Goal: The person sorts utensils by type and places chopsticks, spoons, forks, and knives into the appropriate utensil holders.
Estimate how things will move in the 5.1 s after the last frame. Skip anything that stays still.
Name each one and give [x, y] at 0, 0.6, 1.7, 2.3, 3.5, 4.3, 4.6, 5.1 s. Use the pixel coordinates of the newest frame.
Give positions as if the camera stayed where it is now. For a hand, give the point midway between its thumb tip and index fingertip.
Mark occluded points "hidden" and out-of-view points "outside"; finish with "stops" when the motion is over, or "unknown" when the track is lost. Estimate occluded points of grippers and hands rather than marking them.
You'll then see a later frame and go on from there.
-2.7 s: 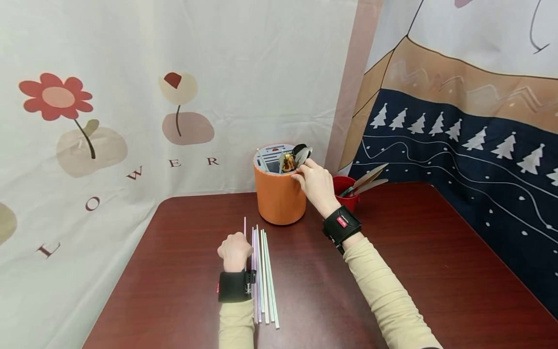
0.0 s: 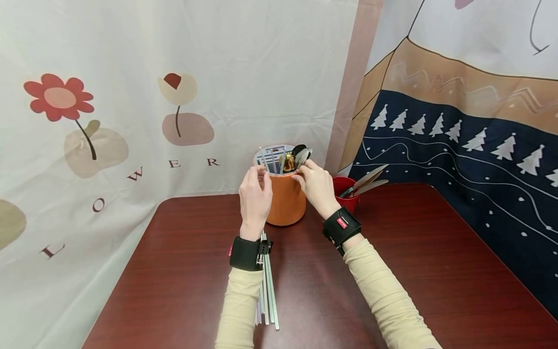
purple chopstick: [255, 272] [255, 272] [255, 272] [254, 266] [243, 198] [252, 175] [260, 161] [267, 164]
left hand: [267, 172] [262, 217] [254, 256] [253, 254] [244, 204] [253, 174] [262, 162] [267, 169]

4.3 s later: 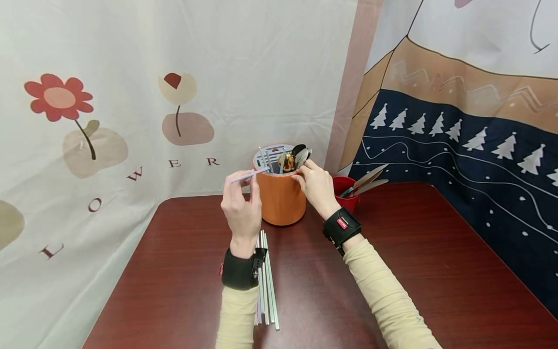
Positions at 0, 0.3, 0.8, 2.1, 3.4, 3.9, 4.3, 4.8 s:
purple chopstick: [249, 174] [258, 160] [265, 163] hidden hidden hidden hidden hidden
pink chopstick: [255, 290] [255, 290] [255, 290] [256, 273] [246, 233] [246, 219] [244, 196] [240, 196]
left hand: [252, 173] [261, 162] [266, 169] [254, 253] [242, 227] [243, 212] [244, 202] [238, 198]

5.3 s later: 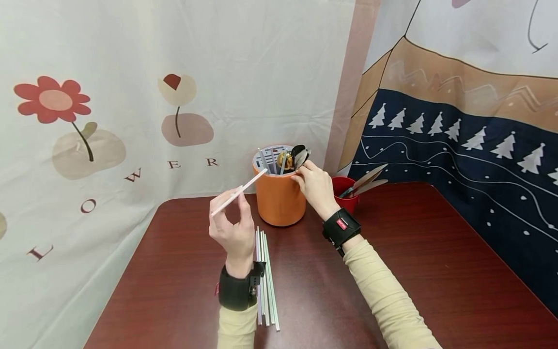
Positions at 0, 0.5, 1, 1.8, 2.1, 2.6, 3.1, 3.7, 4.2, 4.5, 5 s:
pink chopstick: [239, 192] [249, 170] [255, 165] hidden hidden hidden hidden hidden hidden hidden hidden
purple chopstick: [259, 276] [259, 276] [259, 276] [259, 276] [259, 276] [259, 276] [259, 276] [256, 272] [251, 254] [248, 242] [245, 220]
left hand: [237, 191] [248, 171] [255, 166] [264, 177] [263, 213] [256, 249] [255, 264] [256, 261] [252, 247] [247, 238] [243, 227]

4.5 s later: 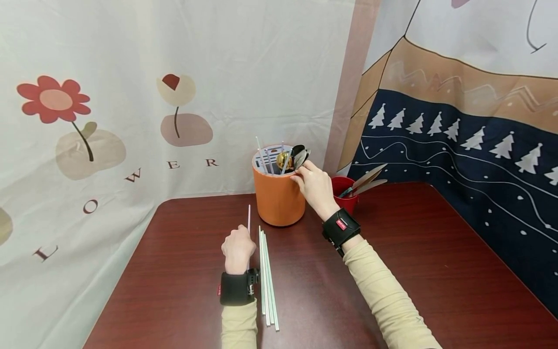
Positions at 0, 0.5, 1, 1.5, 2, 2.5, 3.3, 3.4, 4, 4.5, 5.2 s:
purple chopstick: [248, 243] [246, 221] [246, 200] [244, 195] [245, 176] [256, 162] [260, 159] hidden hidden hidden hidden
left hand: [247, 239] [243, 227] [247, 210] [247, 199] [248, 176] [257, 161] [259, 163] [260, 167] [261, 224] [257, 260] [260, 263]

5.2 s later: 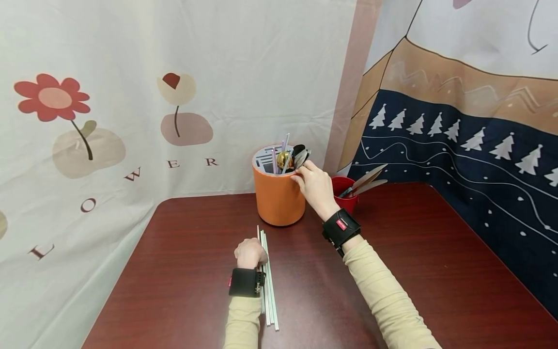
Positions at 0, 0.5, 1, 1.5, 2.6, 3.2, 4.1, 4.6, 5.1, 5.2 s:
pale green chopstick: [261, 269] [254, 249] [249, 223] [244, 200] [247, 160] [264, 170] hidden hidden hidden hidden
left hand: [260, 263] [254, 247] [247, 226] [245, 206] [254, 162] [263, 166] [263, 229] [260, 256] [264, 260] [265, 260]

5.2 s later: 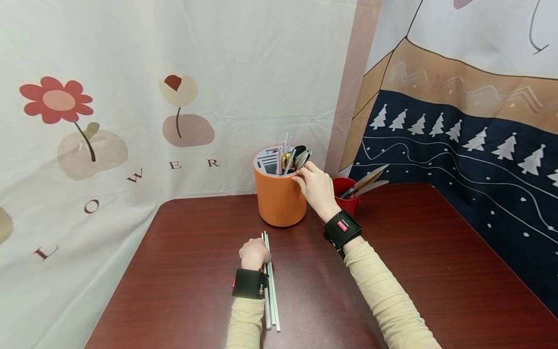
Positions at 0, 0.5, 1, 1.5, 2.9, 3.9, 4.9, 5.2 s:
cream chopstick: [265, 279] [261, 273] [252, 253] [248, 225] [259, 158] [279, 159] stops
left hand: [266, 260] [262, 254] [249, 237] [246, 220] [259, 158] [271, 178] [264, 259] [267, 261]

